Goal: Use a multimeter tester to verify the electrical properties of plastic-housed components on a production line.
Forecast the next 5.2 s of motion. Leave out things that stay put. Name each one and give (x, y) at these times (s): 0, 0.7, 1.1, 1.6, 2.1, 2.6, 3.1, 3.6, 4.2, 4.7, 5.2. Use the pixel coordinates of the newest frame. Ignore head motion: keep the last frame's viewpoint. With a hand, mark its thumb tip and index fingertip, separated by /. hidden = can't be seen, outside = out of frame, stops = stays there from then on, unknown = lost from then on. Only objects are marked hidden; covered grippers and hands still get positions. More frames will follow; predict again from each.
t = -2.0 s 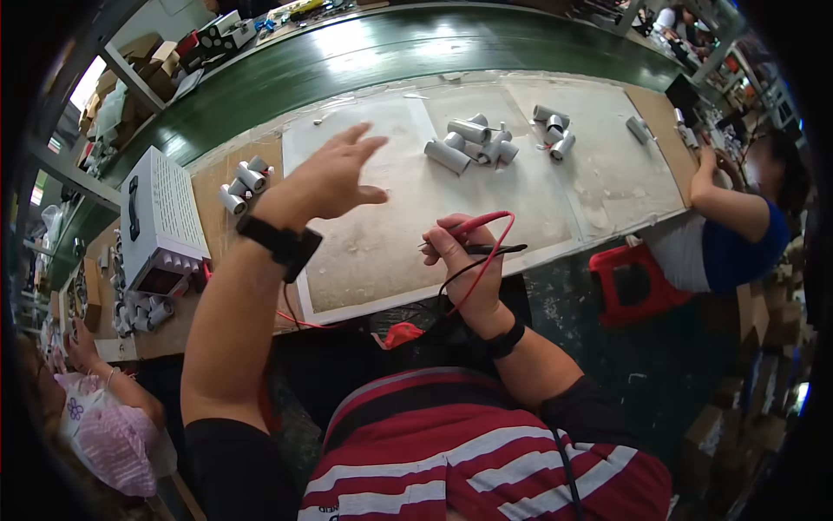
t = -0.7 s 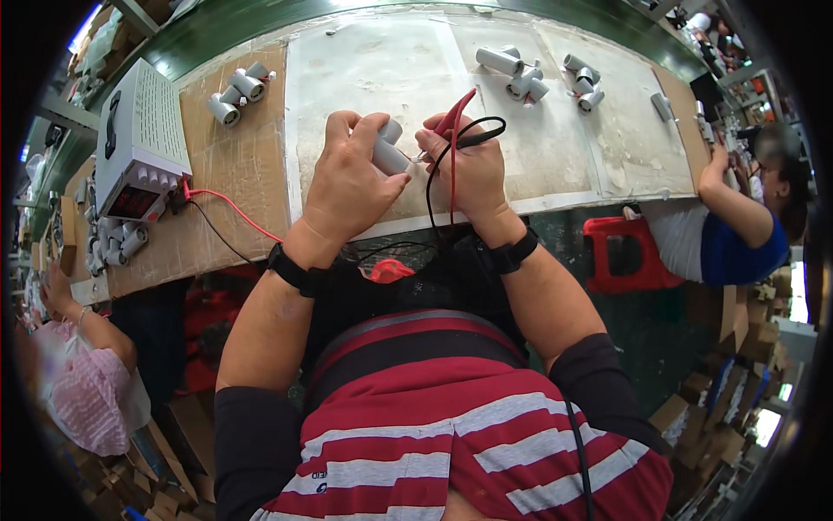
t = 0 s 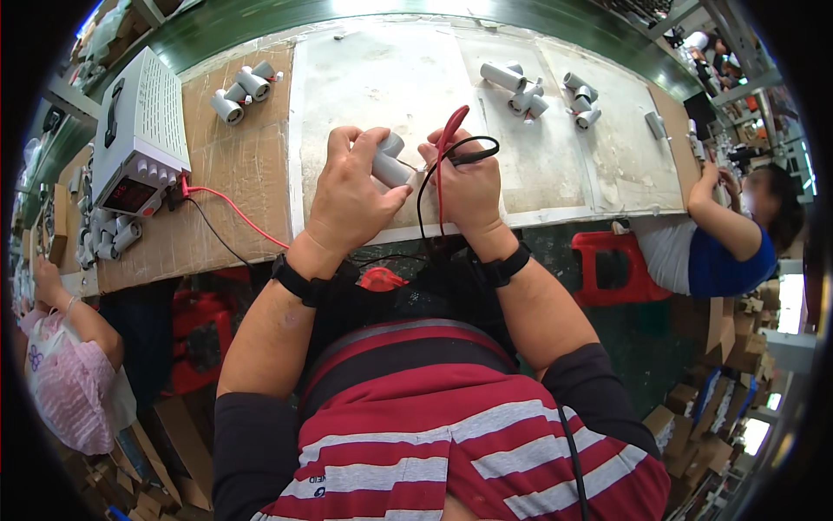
red and black test probes: (453, 146) (431, 148) (476, 145) (476, 140) (496, 145) (482, 153) (568, 198) (570, 188) (450, 137) (446, 141) (443, 141)
grey T-shaped plastic component: (389, 163) (384, 164) (390, 165) (390, 162) (383, 163) (218, 127) (218, 139) stops
grey T-shaped plastic component: (502, 77) (502, 77) (502, 77) (502, 77) (502, 77) (502, 77) (509, 76) (459, 71) (383, 145) (384, 145) (377, 146)
left hand: (400, 184)/(385, 133) (380, 191)/(365, 137) (412, 187)/(390, 134) (411, 185)/(394, 132) (399, 182)/(382, 133) (227, 133)/(206, 113) (498, 84)/(477, 52) (471, 100)/(443, 54) (380, 166)/(376, 117) (385, 166)/(376, 116) (389, 171)/(364, 120)
right hand: (423, 147)/(429, 144) (413, 150)/(410, 146) (444, 144)/(448, 142) (445, 138)/(449, 137) (457, 138)/(459, 135) (447, 141)/(449, 133) (548, 175)/(548, 167) (552, 166)/(551, 161) (413, 136)/(416, 132) (411, 138)/(416, 135) (411, 139)/(419, 140)

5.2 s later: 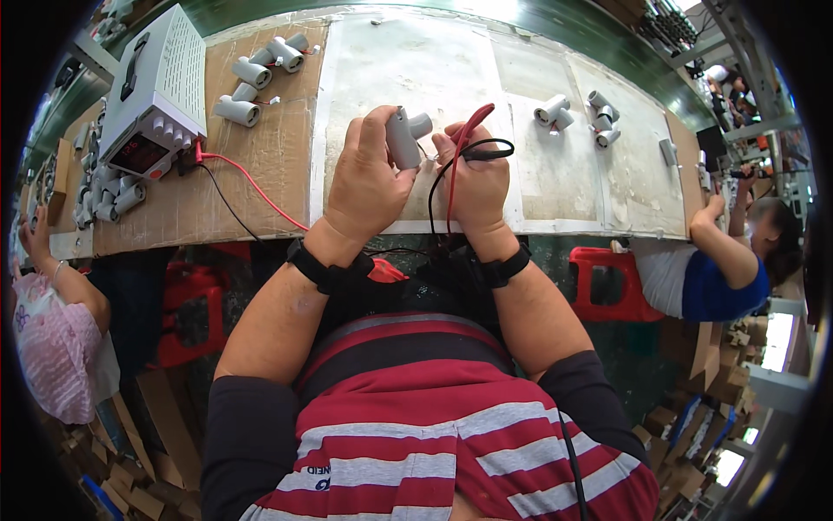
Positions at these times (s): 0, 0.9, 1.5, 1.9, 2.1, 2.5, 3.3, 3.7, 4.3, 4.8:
red and black test probes: (469, 141) (485, 141) (487, 145) (508, 158) (541, 191) (589, 243) (468, 151) (442, 140) (457, 136) (439, 137)
grey T-shaped plastic component: (406, 137) (406, 138) (400, 137) (287, 70) (277, 83) stops
grey T-shaped plastic component: (553, 111) (553, 111) (553, 111) (553, 111) (553, 111) (555, 114) (362, 130) (360, 138) (360, 142) (361, 145)
left hand: (411, 163)/(395, 109) (416, 165)/(399, 111) (410, 162)/(388, 110) (313, 95)/(263, 61) (396, 99)/(378, 45) (553, 120)/(536, 93) (378, 145)/(360, 112) (383, 154)/(364, 122) stops
right hand: (437, 135)/(444, 136) (453, 134)/(456, 135) (456, 136)/(459, 133) (475, 141)/(475, 136) (517, 167)/(516, 162) (575, 221)/(575, 213) (436, 143)/(435, 142) (405, 136)/(410, 137) (420, 124)/(429, 114) (401, 133)/(409, 122)

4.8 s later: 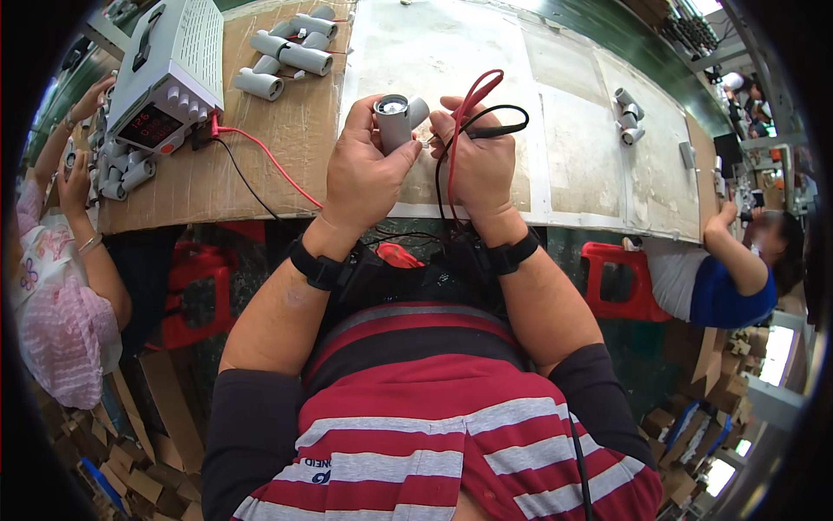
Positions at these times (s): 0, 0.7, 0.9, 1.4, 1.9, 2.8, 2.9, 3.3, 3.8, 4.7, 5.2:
red and black test probes: (471, 121) (455, 120) (476, 121) (474, 120) (476, 129) (498, 133) (508, 132) (525, 166) (625, 267) (582, 224) (586, 218)
grey T-shaped plastic component: (396, 122) (387, 117) (392, 116) (403, 114) (407, 116) (382, 114) (352, 96) (320, 59) (285, 78) stops
grey T-shaped plastic component: (633, 134) (633, 134) (633, 134) (633, 134) (633, 134) (633, 134) (633, 134) (633, 134) (636, 128) (443, 87) (438, 97)
left hand: (417, 140)/(398, 104) (411, 133)/(393, 98) (422, 132)/(407, 107) (420, 134)/(397, 102) (421, 137)/(400, 99) (394, 135)/(375, 101) (362, 117)/(341, 85) (354, 70)/(357, 28) (626, 135)/(632, 113) (438, 96)/(437, 76) (429, 110)/(428, 81)
right hand: (433, 114)/(440, 104) (423, 116)/(429, 108) (437, 121)/(437, 119) (443, 116)/(446, 113) (446, 122)/(447, 119) (460, 117)/(463, 109) (468, 117)/(471, 109) (498, 139)/(499, 132) (620, 243)/(618, 235) (565, 201)/(563, 193) (564, 197)/(559, 191)

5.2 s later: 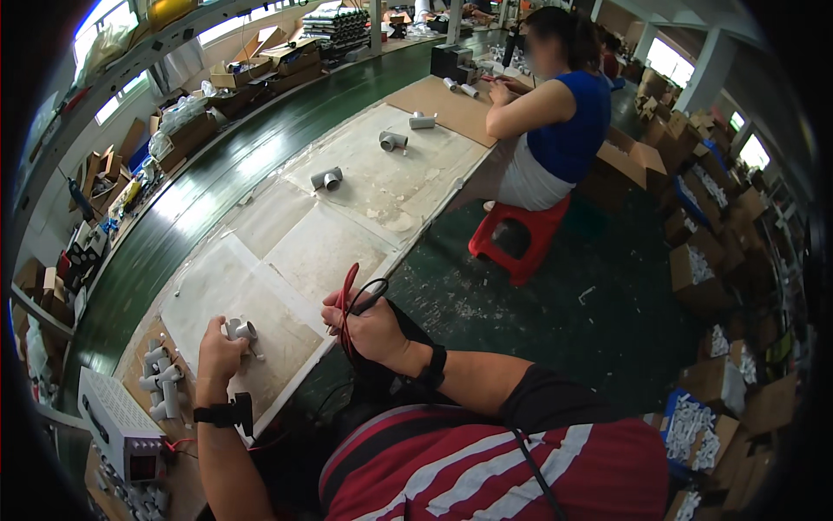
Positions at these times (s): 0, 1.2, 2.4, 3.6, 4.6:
red and black test probes: (354, 297) (271, 326) (272, 332) (272, 332) (269, 343)
grey T-shaped plastic component: (238, 331) (235, 363) (236, 366) hidden (230, 370)
left hand: (243, 342)/(228, 326) (253, 360)/(222, 354) (254, 361)/(223, 356) unknown
right hand: (324, 311)/(322, 309) (255, 347)/(256, 341) (256, 347)/(258, 341) (259, 348)/(259, 344) (255, 353)/(257, 349)

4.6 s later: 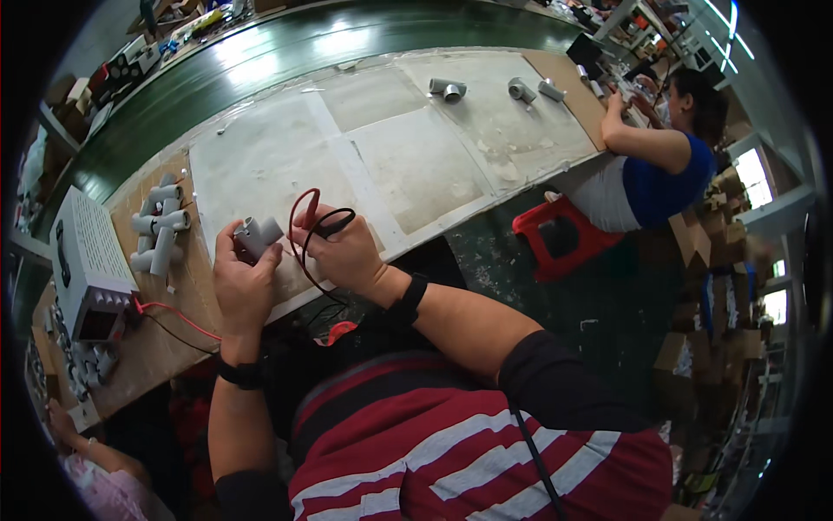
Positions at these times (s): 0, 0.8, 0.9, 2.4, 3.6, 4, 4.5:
red and black test probes: (318, 225) (408, 208) (408, 205) (317, 195) (317, 199) (319, 194) (321, 192)
grey T-shaped plastic component: (255, 238) hidden hidden (202, 223) stops
grey T-shaped plastic component: (448, 90) (448, 90) (448, 90) (259, 231) stops
left hand: (270, 244)/(238, 221) (425, 87)/(426, 83) (428, 83)/(429, 80) (280, 240)/(255, 227) (285, 242)/(268, 231) stops
right hand: (295, 230)/(298, 226) (378, 205)/(380, 200) (374, 205)/(376, 200) (287, 210)/(292, 215) (290, 215)/(293, 216) (288, 210)/(292, 214) (288, 204)/(294, 200)

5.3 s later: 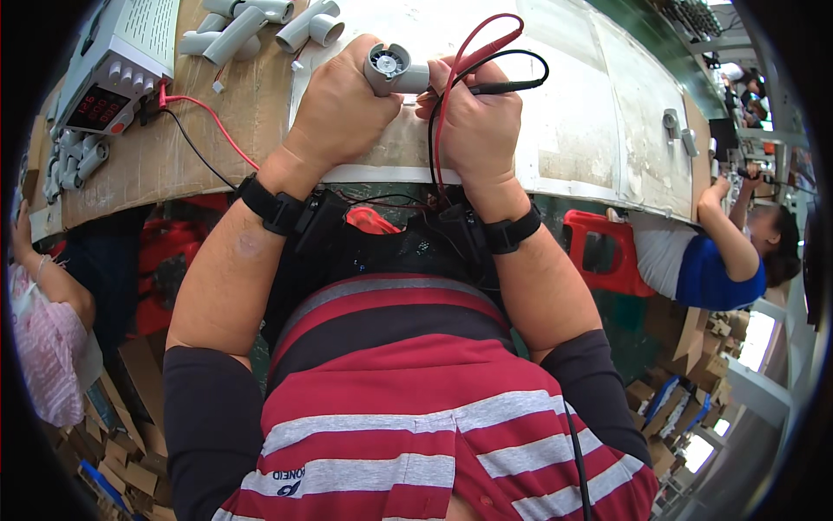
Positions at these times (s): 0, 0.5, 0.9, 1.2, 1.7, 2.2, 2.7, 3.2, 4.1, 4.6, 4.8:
red and black test probes: (476, 76) (466, 77) (468, 79) (470, 82) (469, 80) (482, 86) (466, 84) (521, 108) (617, 186) (617, 194) (618, 202)
grey T-shaped plastic component: (392, 69) (394, 69) (401, 71) (405, 74) (405, 78) (420, 85) (402, 80) (248, 67) hidden hidden hidden
grey T-shaped plastic component: (670, 124) (670, 124) (670, 124) (670, 124) (670, 124) (670, 124) (670, 124) (670, 124) (670, 124) (643, 126) (638, 130)
grey T-shaped plastic component: (689, 142) (689, 142) (689, 142) (689, 142) (689, 142) (689, 142) (689, 142) (689, 142) (689, 142) (678, 145) (664, 127)
left hand: (396, 89)/(390, 66) (398, 88)/(389, 66) (399, 91)/(388, 68) (400, 94)/(392, 70) (398, 94)/(388, 74) (410, 99)/(391, 76) (406, 98)/(388, 70) (215, 81)/(230, 47) (673, 144)/(687, 133) (676, 154)/(682, 143) (663, 142)/(662, 125)
right hand: (433, 65)/(435, 65) (425, 76)/(423, 71) (429, 77)/(427, 73) (431, 77)/(432, 77) (432, 77)/(430, 75) (446, 83)/(443, 80) (433, 84)/(432, 80) (487, 84)/(484, 85) (618, 157)/(620, 161) (614, 166)/(622, 170) (615, 167)/(625, 171)

